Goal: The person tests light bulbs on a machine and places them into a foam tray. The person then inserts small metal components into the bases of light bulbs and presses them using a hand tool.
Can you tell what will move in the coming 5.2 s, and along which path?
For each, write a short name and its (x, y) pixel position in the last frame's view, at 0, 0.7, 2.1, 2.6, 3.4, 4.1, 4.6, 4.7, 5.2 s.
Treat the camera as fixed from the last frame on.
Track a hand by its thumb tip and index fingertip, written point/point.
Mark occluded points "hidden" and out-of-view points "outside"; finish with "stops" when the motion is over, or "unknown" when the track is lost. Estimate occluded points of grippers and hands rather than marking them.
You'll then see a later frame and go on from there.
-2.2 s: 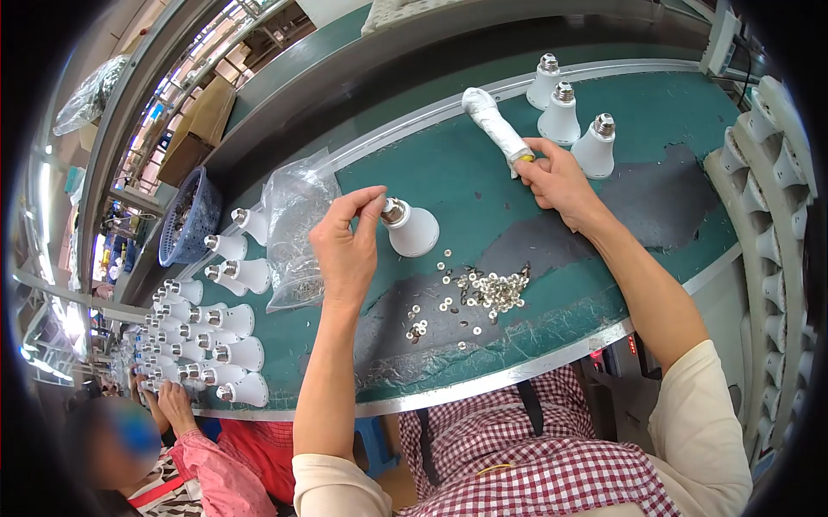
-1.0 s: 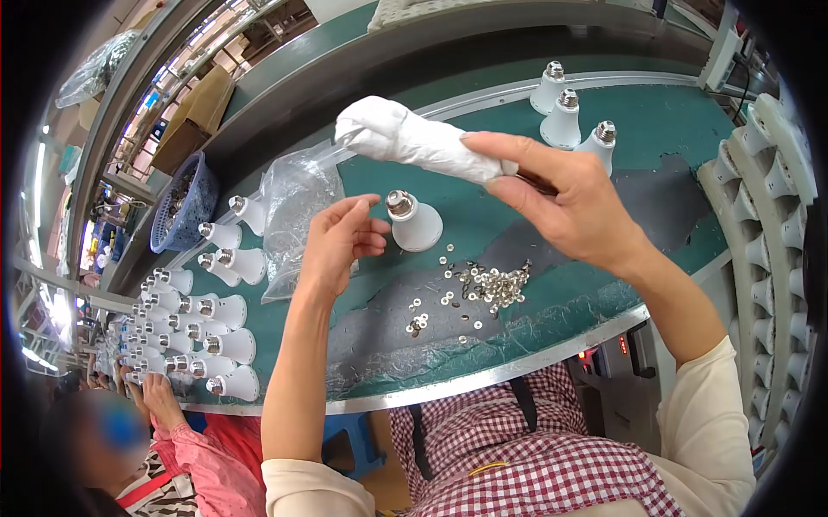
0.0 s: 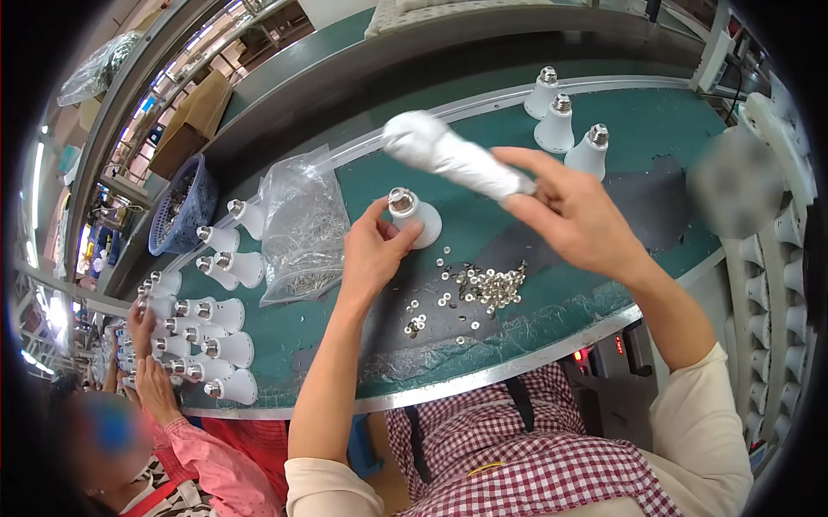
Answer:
screwdriver with white wrapped handle: (466, 160) (504, 162) (501, 131) (497, 131) (494, 130) (484, 131) (446, 149) (422, 135) (433, 156)
white light bulb: (414, 220) (507, 110) (526, 97) stops
white light bulb: (248, 217) (248, 217) (248, 217) (248, 217) (248, 217) (248, 217) (248, 217) (248, 217) (414, 198)
left hand: (419, 225)/(402, 208) (344, 219)/(338, 204) (447, 258)/(443, 246) (386, 184)/(382, 179) (394, 172)/(395, 165) (398, 166)/(406, 172) (379, 168)/(395, 170) (370, 171)/(386, 172) (405, 201)/(391, 178)
right hand: (511, 207)/(499, 174) (514, 167)/(509, 188) (505, 155)/(505, 164) (503, 156)/(500, 166) (501, 159)/(500, 165) (498, 160)/(493, 162) (486, 166)/(466, 137) (474, 169)/(455, 137) (471, 175)/(446, 137)

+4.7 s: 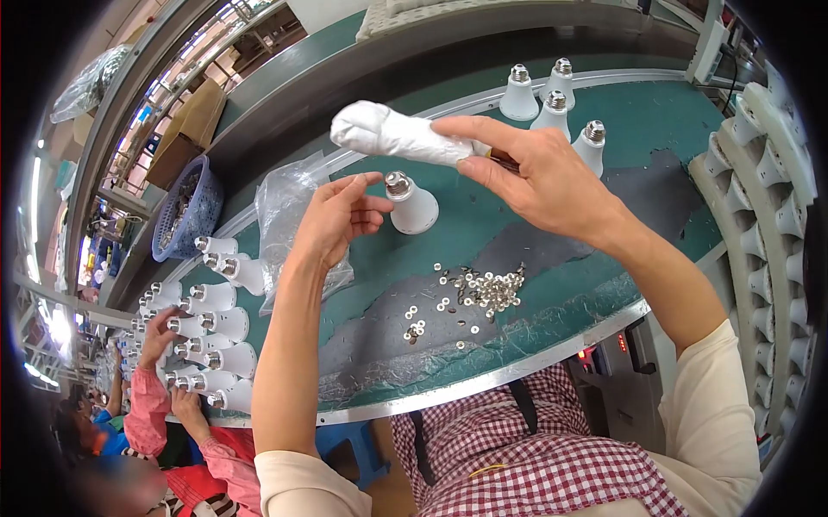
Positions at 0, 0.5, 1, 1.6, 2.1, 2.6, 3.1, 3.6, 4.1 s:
screwdriver with white wrapped handle: (414, 140) (426, 160) (430, 192) (497, 144) (488, 136) (474, 145) stops
white light bulb: (411, 206) (410, 203) (392, 214) (516, 105) (531, 100) stops
white light bulb: (220, 248) (220, 248) (220, 248) (253, 228) (405, 214) stops
left hand: (364, 177)/(380, 177) (401, 206)/(386, 183) (269, 225)/(256, 202) (251, 228)/(234, 201) (445, 245)/(432, 191) (466, 295)/(460, 286) (435, 285)/(431, 277) (369, 193)/(368, 190) (378, 197)/(380, 185)
right hand: (468, 172)/(447, 140) (465, 178)/(438, 140) (474, 224)/(446, 184) (506, 163)/(499, 154) (504, 163)/(501, 144) (495, 168)/(489, 146) stops

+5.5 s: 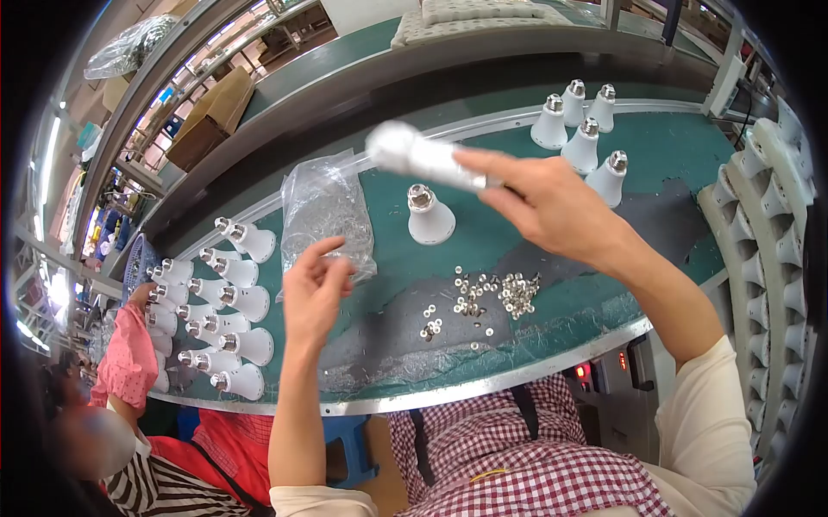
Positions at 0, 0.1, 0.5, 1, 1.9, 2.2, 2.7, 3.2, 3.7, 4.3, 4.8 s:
screwdriver with white wrapped handle: (437, 160) (468, 181) (428, 253) (532, 163) (497, 161) (494, 161) (494, 161) (478, 178) (472, 187) stops
white light bulb: (430, 217) (430, 217) (430, 217) (557, 136) stops
white light bulb: (241, 381) (241, 381) (240, 382) (242, 378) (426, 232) stops
left hand: (342, 261)/(340, 241) (291, 289)/(287, 269) (226, 363)/(191, 358) (227, 374)/(209, 367) (458, 270)/(451, 260) (431, 254)/(428, 247) (393, 208)/(391, 205) (340, 285)/(337, 282) (321, 275)/(319, 266) (361, 288)/(355, 270) (458, 272)/(453, 243)
right hand: (494, 198)/(466, 157) (507, 206)/(485, 173) (460, 268)/(455, 263) (539, 174)/(536, 184) (512, 187)/(512, 176) (511, 189)/(512, 177) (511, 190)/(512, 179) (503, 205)/(502, 179) (503, 208)/(500, 186) (482, 242)/(477, 224) (472, 277)/(466, 264)

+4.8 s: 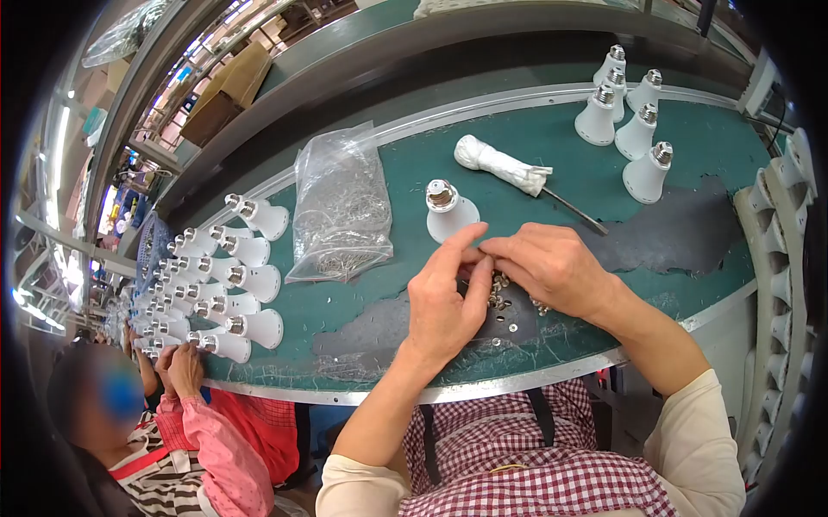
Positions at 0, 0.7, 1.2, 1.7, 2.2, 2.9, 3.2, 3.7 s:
small metal pin: hidden (491, 261) (499, 277) (503, 246) (491, 244) stops
left hand: (486, 262)/(482, 229) (486, 267)/(498, 261) (481, 273)/(487, 270) (478, 238)/(476, 224) (485, 254)/(482, 247) stops
right hand: (501, 268)/(496, 254) (496, 260)/(500, 253) (503, 256)/(504, 267) (507, 231)/(506, 250) (501, 245)/(501, 238) (506, 253)/(509, 247) stops

